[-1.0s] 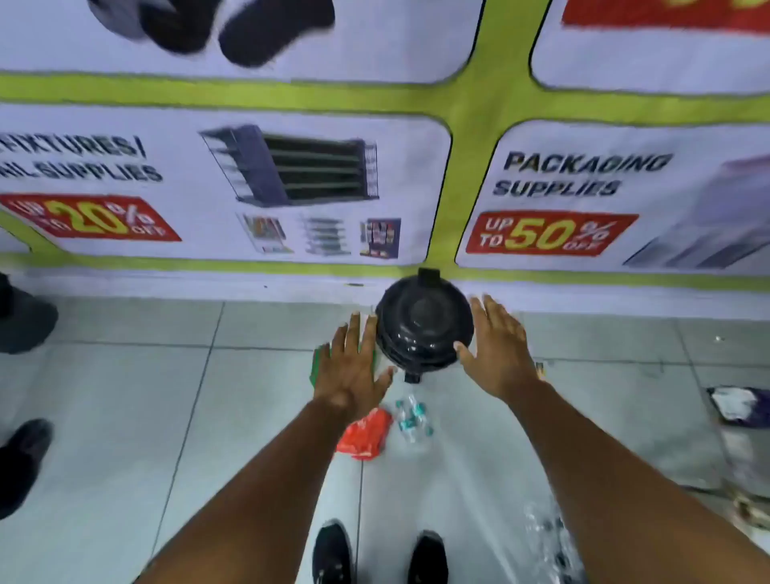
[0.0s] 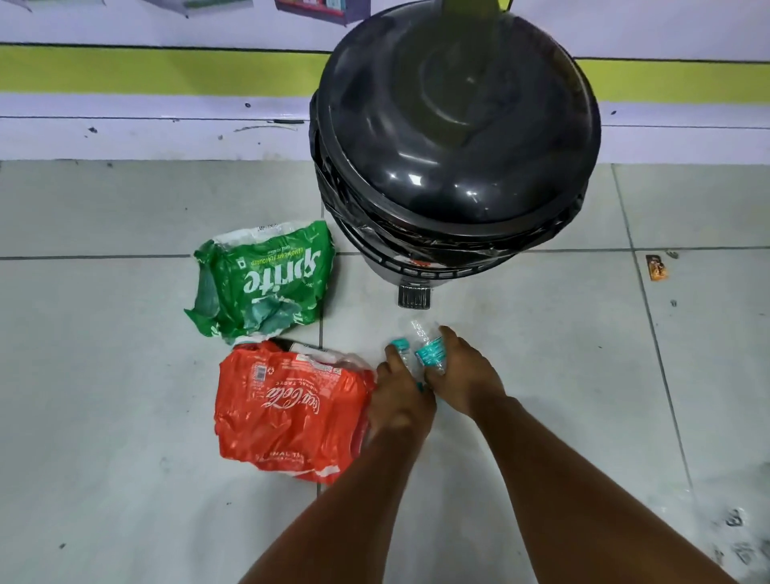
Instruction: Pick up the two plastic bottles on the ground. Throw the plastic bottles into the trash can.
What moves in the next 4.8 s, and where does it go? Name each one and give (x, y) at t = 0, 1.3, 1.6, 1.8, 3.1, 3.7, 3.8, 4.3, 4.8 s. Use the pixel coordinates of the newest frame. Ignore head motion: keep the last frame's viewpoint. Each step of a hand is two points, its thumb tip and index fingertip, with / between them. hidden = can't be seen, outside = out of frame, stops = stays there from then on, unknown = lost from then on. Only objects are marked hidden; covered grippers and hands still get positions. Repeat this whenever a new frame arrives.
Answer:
small clear plastic bottle with teal label: (408, 360) hidden hidden hidden hidden hidden hidden hidden outside
small clear plastic bottle with teal label: (428, 347) hidden hidden hidden hidden hidden hidden outside outside

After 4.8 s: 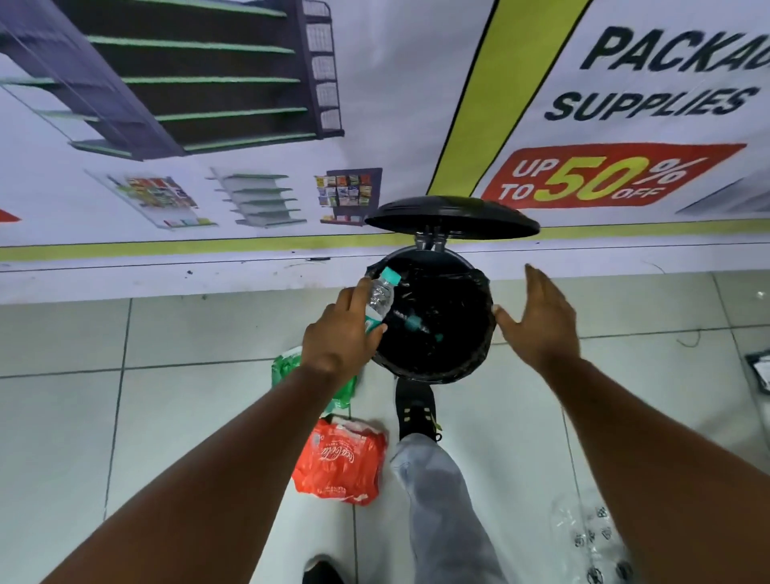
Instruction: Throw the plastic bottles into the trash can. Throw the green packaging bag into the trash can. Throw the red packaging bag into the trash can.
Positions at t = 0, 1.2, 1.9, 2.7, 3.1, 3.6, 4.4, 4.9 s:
small clear plastic bottle with teal label: (378, 302) (386, 346) hidden hidden hidden hidden hidden hidden
green Sprite packaging bag: (307, 379) (307, 379) (320, 374) (407, 298) (424, 310) (441, 303) stops
red Coca-Cola packaging bag: (339, 459) (339, 459) (339, 459) (339, 459) (339, 459) (339, 459) (328, 469) (314, 362)
left hand: (385, 322)/(366, 278) (325, 353)/(301, 301) (262, 421)/(239, 388) (228, 315)/(187, 261) (263, 343)/(221, 288) (244, 403)/(212, 356) (283, 470)/(266, 433) (248, 407)/(207, 352)
right hand: (498, 304)/(534, 265) (380, 349)/(390, 296) (334, 395)/(331, 383) (446, 316)/(436, 302) (444, 322)/(443, 266) (336, 390)/(329, 343) (354, 446)/(357, 438) (364, 367)/(365, 355)

